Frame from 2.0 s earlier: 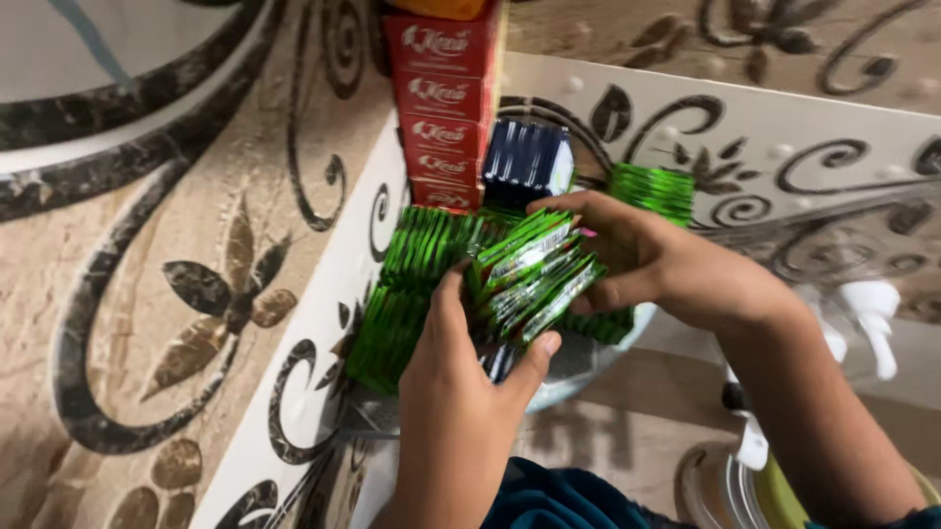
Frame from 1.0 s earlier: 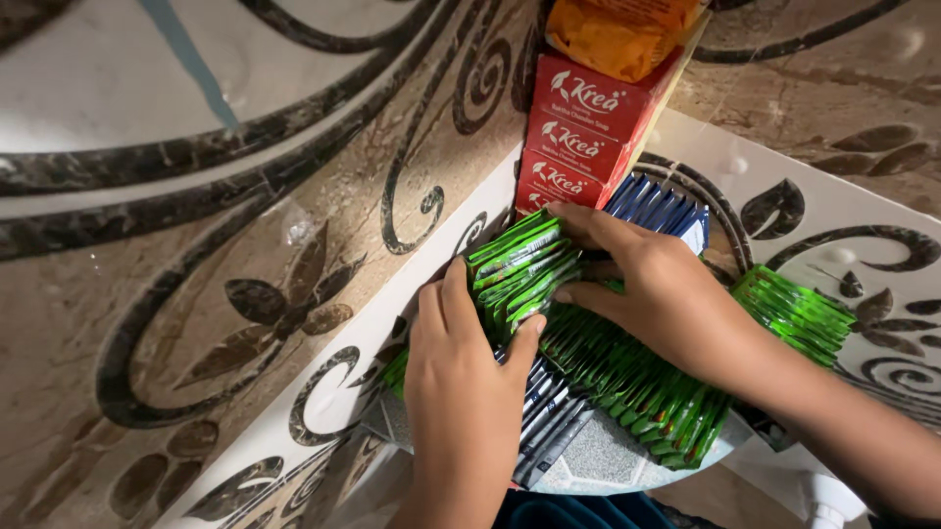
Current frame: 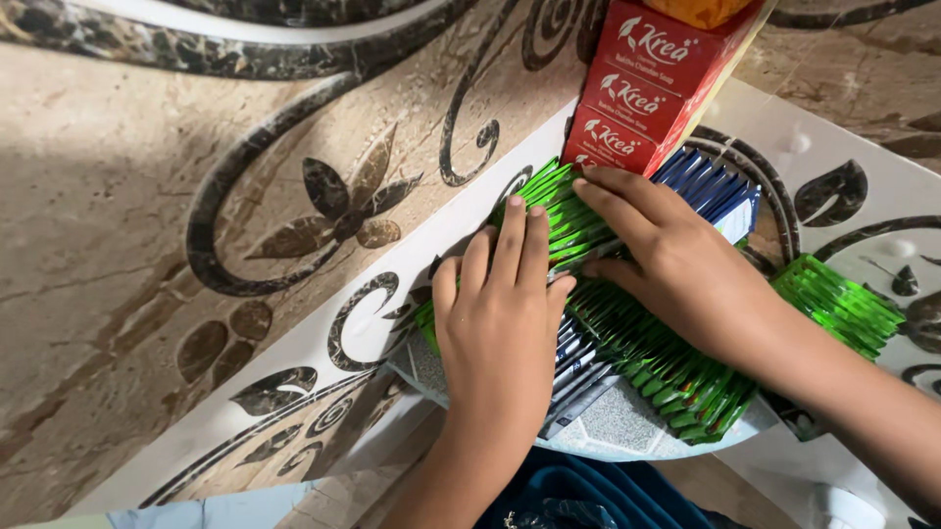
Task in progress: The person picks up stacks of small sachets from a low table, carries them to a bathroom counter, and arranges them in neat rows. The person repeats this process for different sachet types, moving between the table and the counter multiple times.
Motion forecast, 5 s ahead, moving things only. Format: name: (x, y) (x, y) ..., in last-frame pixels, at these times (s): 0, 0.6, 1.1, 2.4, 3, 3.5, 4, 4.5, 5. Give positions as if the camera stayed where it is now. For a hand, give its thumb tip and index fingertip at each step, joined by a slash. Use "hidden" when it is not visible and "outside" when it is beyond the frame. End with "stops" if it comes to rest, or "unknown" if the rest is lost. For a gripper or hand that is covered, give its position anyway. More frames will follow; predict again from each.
stack of green sachets: (559, 217) (551, 230) (547, 240) (535, 224) (531, 220) (543, 243) (540, 233) (530, 217) (536, 202)
left hand: (570, 285)/(531, 212) (552, 293)/(499, 257) (544, 285)/(511, 293) (557, 302)/(490, 266) (566, 340)/(499, 266) (559, 300)/(515, 296) (544, 287)/(504, 295) (548, 283)/(500, 270) (558, 282)/(502, 253)
right hand: (590, 273)/(582, 182) (603, 271)/(598, 199) (603, 270)/(595, 206) (604, 286)/(589, 209) (610, 308)/(616, 220) (609, 280)/(609, 237) (602, 276)/(607, 227) (596, 270)/(588, 202) (606, 267)/(614, 190)

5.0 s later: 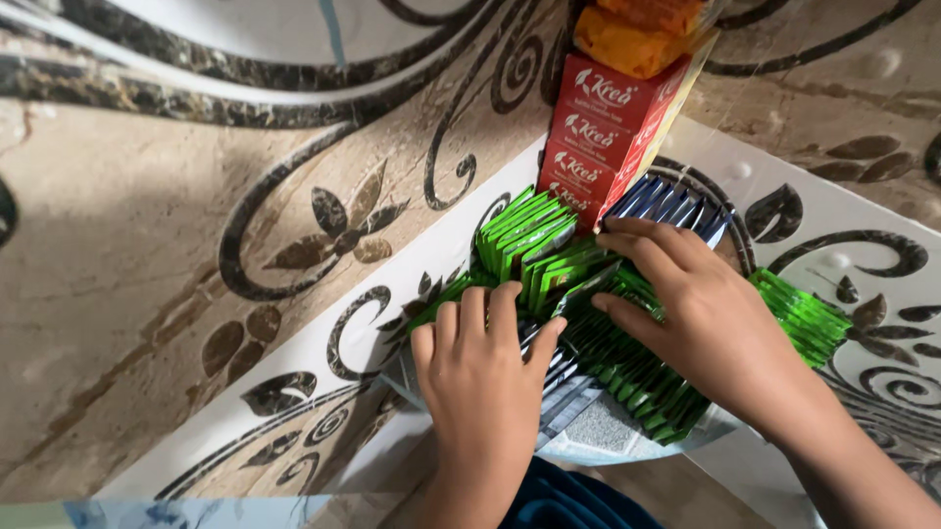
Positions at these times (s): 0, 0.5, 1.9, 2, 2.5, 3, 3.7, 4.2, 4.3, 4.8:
stack of green sachets: (541, 250) (541, 239) (552, 269) (552, 268) (549, 267) (561, 267) (536, 290) (533, 296) (533, 300) (539, 303)
left hand: (560, 321)/(510, 293) (570, 328)/(514, 287) (572, 322)/(508, 285) (574, 324)/(504, 282) (582, 333)/(498, 266) (557, 418)/(476, 317) (527, 414)/(481, 354) (571, 340)/(481, 267) (569, 339)/(482, 271) (568, 335)/(505, 288)
right hand: (603, 310)/(609, 242) (619, 311)/(625, 244) (601, 309)/(567, 254) (606, 313)/(568, 250) (612, 319)/(567, 247) (647, 360)/(629, 271) (588, 277)/(527, 220) (590, 306)/(519, 246) (585, 307)/(526, 258) (576, 310)/(515, 255)

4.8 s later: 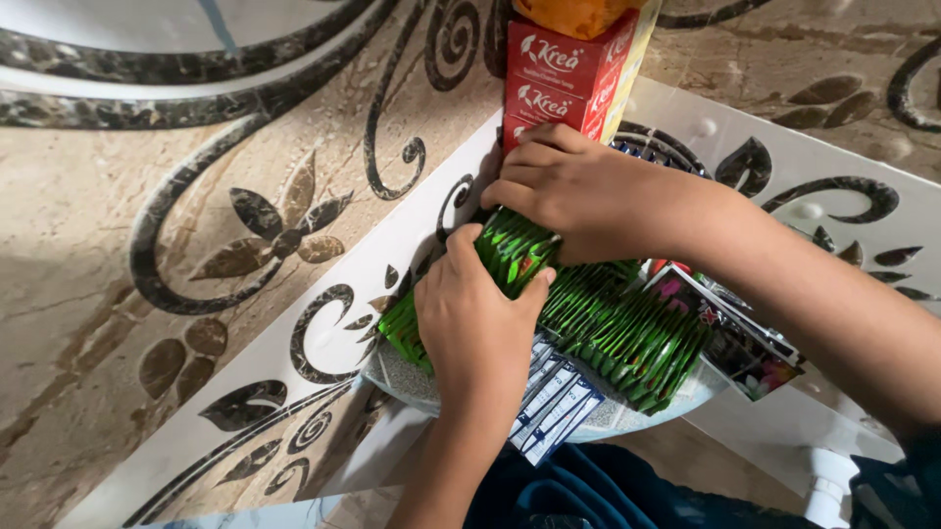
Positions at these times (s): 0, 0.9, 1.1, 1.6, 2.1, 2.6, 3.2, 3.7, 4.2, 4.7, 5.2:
stack of green sachets: (516, 244) (514, 243) (513, 239) (524, 216) (538, 189) stops
stack of dark blue sachets: (551, 397) (551, 397) (551, 397) (551, 397) (551, 397) (546, 331) (524, 304) (526, 306) (538, 315) (521, 307) (504, 296)
left hand: (549, 273)/(481, 231) (562, 281)/(451, 224) (549, 276)/(449, 234) (510, 299)/(446, 259) (584, 450)/(526, 352) (556, 370)/(537, 352) (534, 356)/(514, 335) (526, 360)/(487, 340) (549, 370)/(501, 347) (529, 354)/(466, 322) (517, 337)/(478, 332)
right hand: (555, 247)/(488, 196) (579, 249)/(477, 197) (579, 232)/(501, 195) (592, 243)/(585, 209) (626, 390)/(624, 348) (602, 394)/(577, 348) (564, 369)/(554, 333) (559, 351)/(558, 321) (564, 370)/(588, 340) (564, 344)/(569, 303) (551, 336)/(523, 281)

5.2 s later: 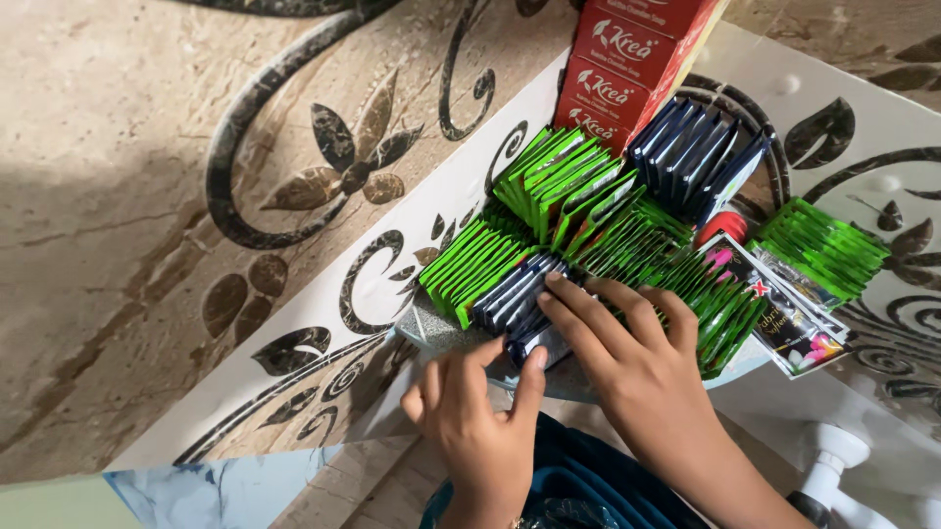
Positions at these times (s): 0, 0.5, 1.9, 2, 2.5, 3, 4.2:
stack of dark blue sachets: (526, 306) (525, 309) (541, 322) stops
left hand: (540, 352)/(497, 344) (546, 353)/(505, 346) (582, 393)/(543, 311) (579, 389)/(542, 310) (568, 387)/(532, 304) (564, 416)/(538, 327) outside
right hand: (578, 355)/(551, 293) (586, 364)/(561, 303) (577, 392)/(597, 313) (579, 393)/(601, 314) (574, 400)/(594, 320) (564, 430)/(591, 348) outside

